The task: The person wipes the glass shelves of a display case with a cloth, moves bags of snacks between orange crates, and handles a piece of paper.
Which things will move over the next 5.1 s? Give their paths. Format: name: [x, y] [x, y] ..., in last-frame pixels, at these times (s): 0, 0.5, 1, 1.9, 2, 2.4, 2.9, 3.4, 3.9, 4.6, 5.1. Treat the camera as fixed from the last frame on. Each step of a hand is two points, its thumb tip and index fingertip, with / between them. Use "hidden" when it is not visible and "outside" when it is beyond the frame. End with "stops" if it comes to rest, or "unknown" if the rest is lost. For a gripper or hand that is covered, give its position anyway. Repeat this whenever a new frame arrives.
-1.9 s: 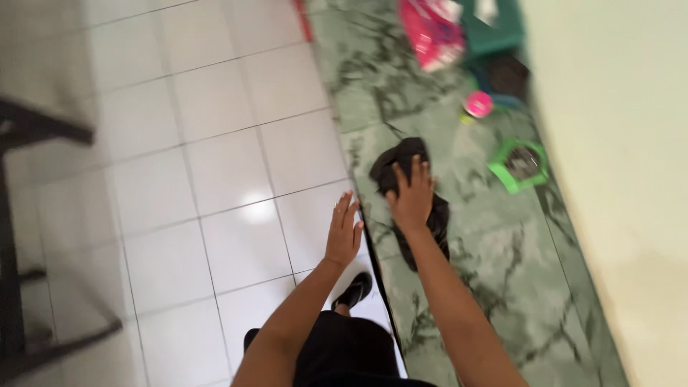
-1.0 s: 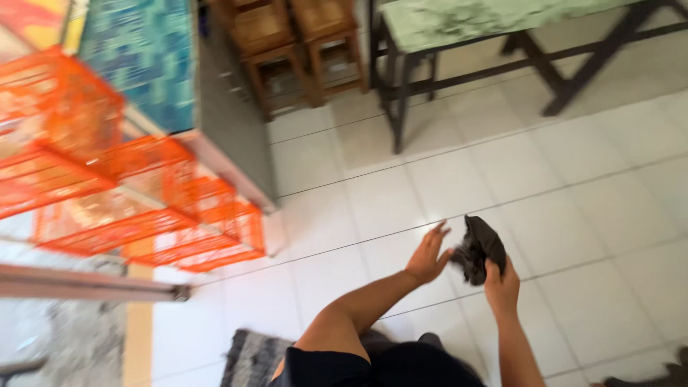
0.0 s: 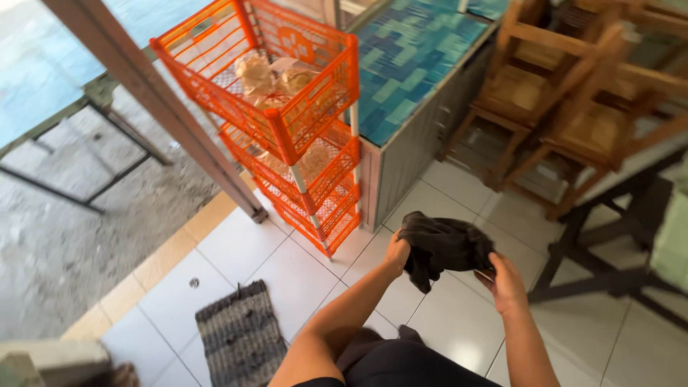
dark cloth: [443, 246] [458, 167] [462, 36] outside outside outside outside outside outside outside outside
left hand: [410, 230]/[418, 226] [449, 171]/[451, 149] [421, 55]/[416, 44] outside outside outside outside outside outside outside outside
right hand: [494, 253]/[491, 248] [451, 173]/[464, 123] [466, 6]/outside outside outside outside outside outside outside outside outside

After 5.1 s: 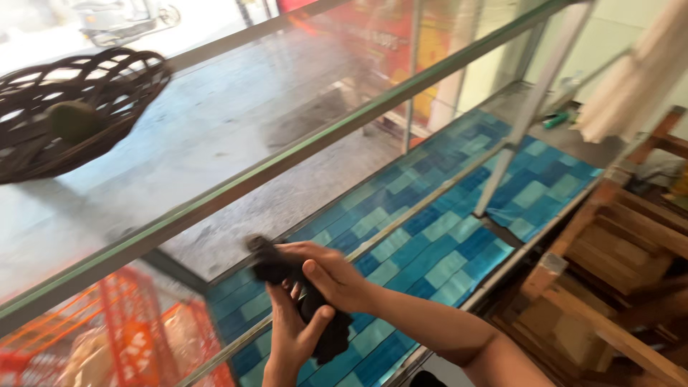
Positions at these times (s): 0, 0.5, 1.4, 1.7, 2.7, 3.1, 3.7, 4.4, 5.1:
dark cloth: [306, 292] [272, 233] [334, 194] [328, 205] [259, 319] [222, 303] [173, 285] [196, 263] [167, 297]
left hand: [328, 302]/[283, 263] [287, 242]/[270, 195] [387, 181]/[382, 159] [384, 194]/[376, 168] [315, 282]/[299, 253] [262, 255]/[230, 236] [205, 205]/[197, 208] [240, 190]/[235, 188] [217, 224]/[214, 213]
right hand: [305, 269]/[276, 260] [379, 177]/[377, 170] [402, 202]/[399, 187] [406, 193]/[401, 180] [350, 243]/[341, 226] [355, 248]/[339, 219] [358, 240]/[341, 216] [359, 238]/[342, 218] [363, 236]/[345, 217]

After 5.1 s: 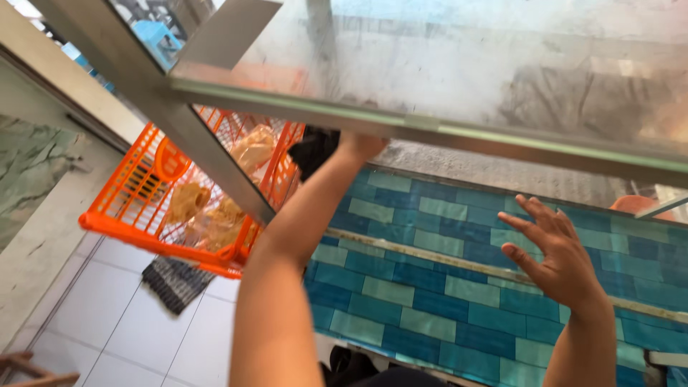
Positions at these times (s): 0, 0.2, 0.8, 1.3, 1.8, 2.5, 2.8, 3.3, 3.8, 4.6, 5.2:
dark cloth: [317, 148] [321, 132] [335, 177] [426, 204] [554, 245] [647, 279] [682, 280] outside outside [609, 239] [611, 242]
cardboard sign marked HABIS: [575, 105] [575, 105] [575, 105] [575, 105] [575, 105] [555, 99] [569, 107] [479, 150] [397, 128] [386, 106] [393, 82]
left hand: [388, 127]/[393, 116] [388, 105]/[379, 88] [391, 186]/[401, 170] [491, 236]/[505, 213] [545, 204]/[579, 191] [482, 105]/[481, 95] [494, 117]/[496, 107] [412, 126]/[414, 116] [342, 119]/[347, 110] [336, 95]/[334, 94] [354, 84]/[346, 87]
right hand: [504, 248]/[500, 217] [504, 242]/[501, 215] [499, 248]/[498, 219] [560, 224]/[555, 215] [559, 239]/[629, 218] [638, 225]/[654, 200] outside outside outside [583, 202]/[611, 175] [584, 206]/[612, 180]

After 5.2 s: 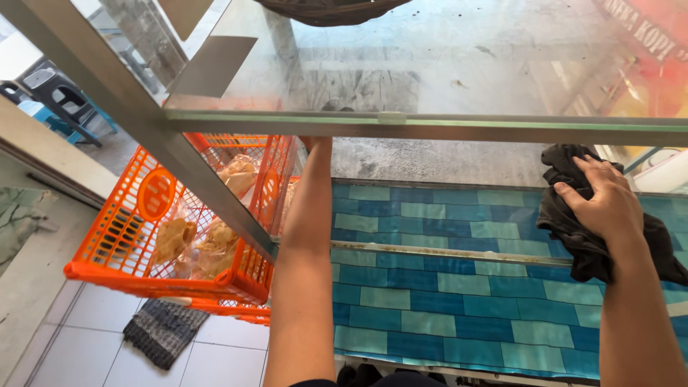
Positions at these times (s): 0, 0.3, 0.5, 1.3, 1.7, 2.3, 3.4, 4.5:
dark cloth: [589, 215] [595, 212] [598, 207] [627, 209] [525, 219] [619, 242] [506, 272] [375, 278]
left hand: [325, 102]/[318, 105] [328, 104]/[319, 107] [343, 117]/[333, 118] [432, 147]/[435, 144] [434, 157]/[438, 153] [446, 159]/[448, 141] [392, 292]/[393, 263] [328, 304]/[317, 289]
right hand: [559, 185]/[579, 158] [565, 179]/[584, 151] [569, 174]/[589, 144] [605, 154]/[619, 155] [500, 187]/[510, 164] [586, 202]/[613, 185] [526, 248]/[525, 247] [394, 295]/[382, 285]

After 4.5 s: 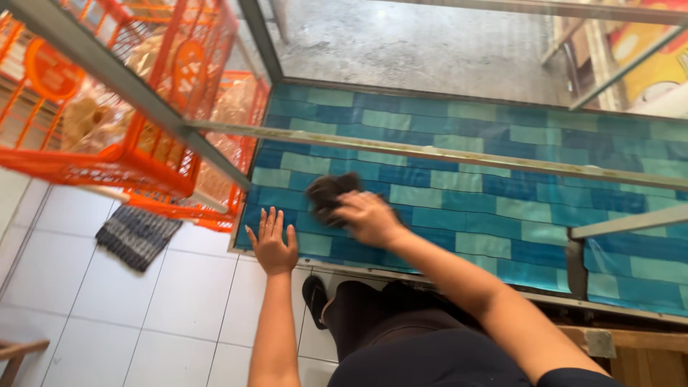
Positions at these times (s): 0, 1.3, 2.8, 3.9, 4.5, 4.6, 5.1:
dark cloth: [335, 200] [350, 105] [335, 227] [371, 215] [279, 171] [308, 147] [464, 130]
left hand: [290, 227]/[279, 212] [280, 220]/[259, 211] [282, 228]/[260, 217] [278, 234]/[252, 218] [284, 228]/[257, 214] [288, 228]/[261, 213] [302, 224]/[276, 214]
right hand: [354, 217]/[342, 207] [337, 122]/[338, 112] [361, 240]/[351, 234] [383, 244]/[374, 228] [291, 188]/[290, 179] [318, 164]/[318, 153] [476, 123]/[485, 109]

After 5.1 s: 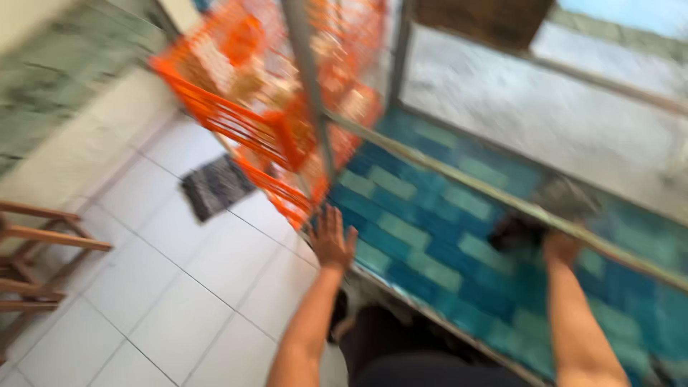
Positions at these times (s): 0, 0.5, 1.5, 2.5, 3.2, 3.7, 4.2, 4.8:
dark cloth: [543, 215] [426, 217] [512, 248] [536, 347] outside outside outside outside
left hand: [354, 229]/[336, 210] [347, 228]/[334, 209] [448, 252]/[452, 227] [472, 296]/[486, 294] outside outside outside outside
right hand: [558, 214]/[574, 205] [417, 237]/[417, 217] [502, 270]/[507, 254] [502, 347]/[516, 345] outside outside outside outside

